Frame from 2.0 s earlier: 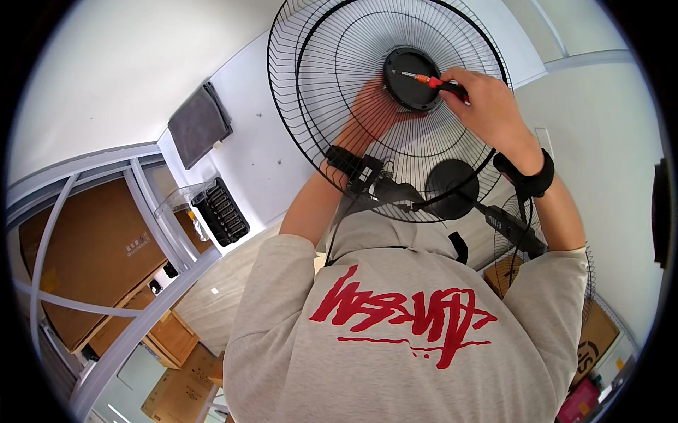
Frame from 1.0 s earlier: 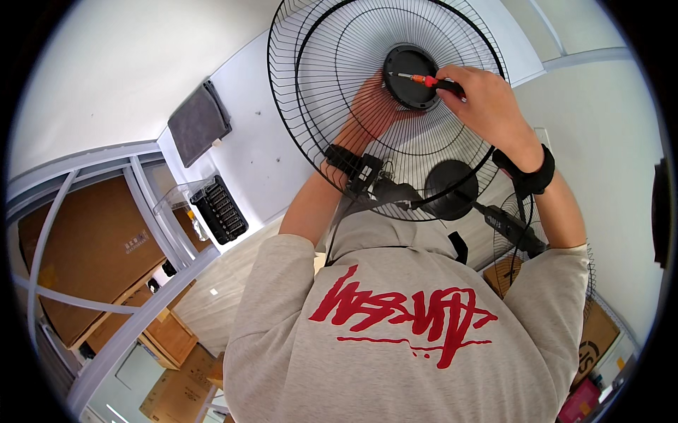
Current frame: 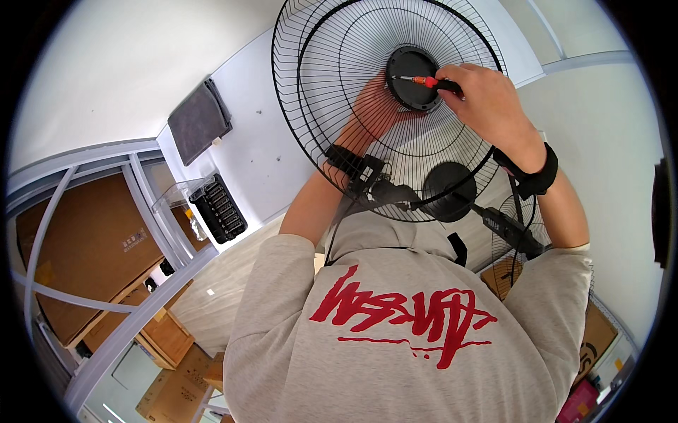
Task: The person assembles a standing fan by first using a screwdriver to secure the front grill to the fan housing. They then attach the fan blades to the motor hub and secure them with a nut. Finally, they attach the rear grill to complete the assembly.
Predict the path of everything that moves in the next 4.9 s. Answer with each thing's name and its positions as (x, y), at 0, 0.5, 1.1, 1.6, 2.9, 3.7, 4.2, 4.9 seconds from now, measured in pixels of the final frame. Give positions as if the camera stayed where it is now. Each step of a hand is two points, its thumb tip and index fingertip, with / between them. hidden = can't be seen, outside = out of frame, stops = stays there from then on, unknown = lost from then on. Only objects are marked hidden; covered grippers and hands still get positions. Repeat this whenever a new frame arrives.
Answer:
red and black screwdriver: (430, 81) (414, 76) (418, 74) (415, 74) (418, 76) stops
right hand: (449, 91)/(446, 79) (433, 77)/(423, 64) (432, 74)/(437, 59) (431, 74)/(438, 62) (437, 81)/(447, 72) (437, 67)/(436, 53) (431, 69)/(434, 59) (437, 75)/(437, 60)

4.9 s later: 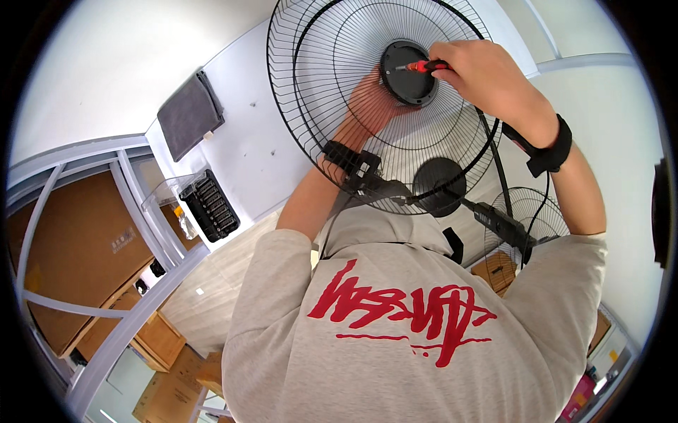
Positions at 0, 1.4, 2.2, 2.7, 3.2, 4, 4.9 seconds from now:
black wire fan grill: (408, 72) (408, 68) (404, 71) (393, 70) (392, 71) (394, 78) (404, 71)
red and black screwdriver: (423, 67) (516, 85) (516, 84) (254, 165) (266, 152) (262, 146) (457, 113)
small silver screw: (272, 152) (272, 152) (272, 152) (265, 160) (258, 166) (235, 172) (403, 91)
left hand: (380, 69)/(404, 61) (359, 54)/(398, 56) (354, 61)/(396, 57) (361, 77)/(397, 60) (367, 82)/(391, 59) (369, 86)/(391, 64) (350, 68)/(389, 64)
right hand: (438, 70)/(439, 56) (510, 90)/(513, 90) (510, 91)/(515, 82) (281, 157)/(269, 142) (277, 139)/(272, 137) (285, 138)/(274, 125) (481, 126)/(473, 117)

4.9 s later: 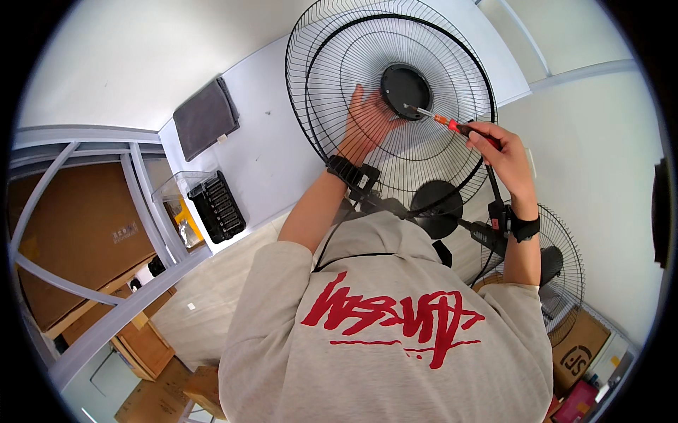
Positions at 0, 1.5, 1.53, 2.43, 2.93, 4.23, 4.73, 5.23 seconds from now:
red and black screwdriver: (452, 125) (416, 101) (416, 101) (412, 101) (413, 98) (417, 84) (408, 86) (406, 86)
small silver screw: (406, 106) (378, 88) (378, 88) (376, 88) (377, 86) (384, 82) (373, 83) (373, 83)
left hand: (358, 86)/(393, 84) (389, 118)/(396, 114) (389, 119)/(396, 114) (365, 91)/(376, 86) (368, 90)/(375, 84) (382, 93)/(394, 84) (365, 87)/(389, 81) (375, 93)/(390, 87)
right hand: (473, 135)/(466, 128) (435, 105)/(428, 105) (435, 105)/(428, 105) (430, 112)/(430, 100) (430, 113)/(428, 97) (436, 95)/(432, 80) (427, 96)/(423, 82) (428, 95)/(422, 84)

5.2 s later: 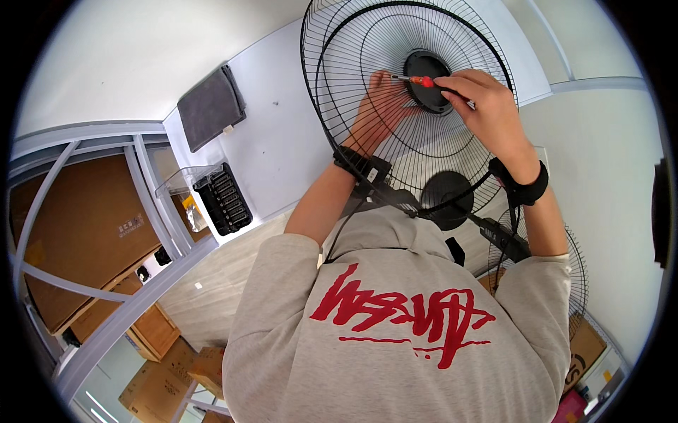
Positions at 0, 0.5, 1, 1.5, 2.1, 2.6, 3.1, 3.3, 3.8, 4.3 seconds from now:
red and black screwdriver: (428, 81) (424, 80) (449, 65) (483, 62) (481, 65) (480, 65) (476, 63) stops
small silver screw: (391, 75) (390, 74) (407, 55) (452, 56) (449, 58) stops
left hand: (392, 85)/(409, 79) (381, 79)/(396, 74) (380, 80)/(407, 72) (382, 79)/(408, 71) (382, 79)/(408, 71) (383, 79)/(408, 73) (380, 80)/(410, 71) (378, 79)/(410, 74) (378, 76)/(411, 73) (377, 73)/(411, 70)
right hand: (451, 94)/(445, 81) (447, 92)/(442, 78) (471, 79)/(468, 63) (499, 69)/(498, 60) (497, 73)/(494, 62) (496, 72)/(493, 59) (489, 63)/(491, 55) stops

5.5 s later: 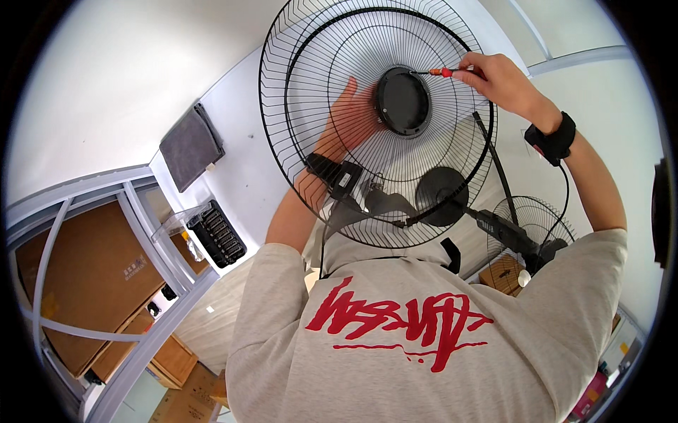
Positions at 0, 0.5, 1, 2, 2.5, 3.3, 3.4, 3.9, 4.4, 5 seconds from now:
black wire fan grill: (403, 102) (403, 104) (404, 104) (409, 106) (407, 107) (405, 107) (405, 108) (406, 105) (410, 113) (400, 108)
red and black screwdriver: (447, 72) (451, 79) (449, 79) (456, 81) (453, 77) (449, 79) (448, 78) (481, 65) (511, 131) (496, 139)
small silver screw: (385, 110) (386, 113) (386, 114) (395, 115) (390, 115) (389, 118) (389, 118) (388, 115) (390, 124) (383, 122)
left hand: (382, 97)/(397, 90) (358, 72)/(394, 80) (359, 80)/(396, 87) (394, 125)/(395, 98) (397, 124)/(396, 92) (395, 125)/(392, 94) (395, 122)/(393, 90) (394, 126)/(390, 99) (399, 132)/(397, 93) (362, 83)/(392, 82)
right hand: (461, 80)/(466, 68) (461, 80)/(466, 82) (460, 82)/(462, 79) (472, 86)/(464, 72) (465, 85)/(465, 74) (456, 83)/(461, 78) (456, 83)/(461, 77) (489, 76)/(492, 69) (496, 131)/(505, 139) (483, 143)/(493, 153)

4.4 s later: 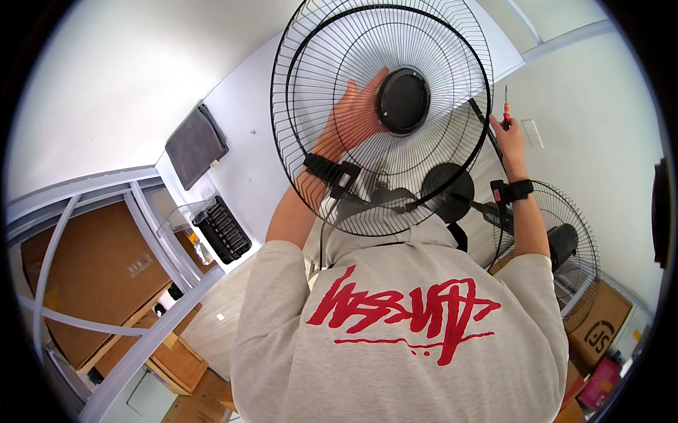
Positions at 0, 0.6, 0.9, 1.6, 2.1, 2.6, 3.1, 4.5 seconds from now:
black wire fan grill: (403, 102) (394, 99) (391, 92) (389, 79) (406, 64) (402, 63) (401, 54) (391, 81)
red and black screwdriver: (506, 115) (493, 126) (490, 131) (502, 151) (542, 163) (540, 158) (530, 147) (502, 114)
small silver screw: (385, 113) (377, 112) (373, 107) (363, 97) (367, 97) (360, 100) (364, 85) (372, 95)
small silver screw: hidden (404, 69) (400, 62) (395, 45) (413, 15) (408, 14) (409, 11) hidden
left hand: (394, 120)/(389, 84) (353, 75)/(383, 74) (327, 78)/(373, 76) (294, 81)/(366, 64) (289, 83)/(364, 50) (306, 77)/(365, 50) (321, 69)/(363, 51) (277, 108)/(276, 95)
right hand: (491, 117)/(501, 124) (480, 131)/(491, 140) (477, 136)/(488, 142) (487, 147)/(494, 148) (530, 152)/(529, 141) (528, 149)/(527, 138) (520, 138)/(518, 129) (493, 115)/(490, 110)

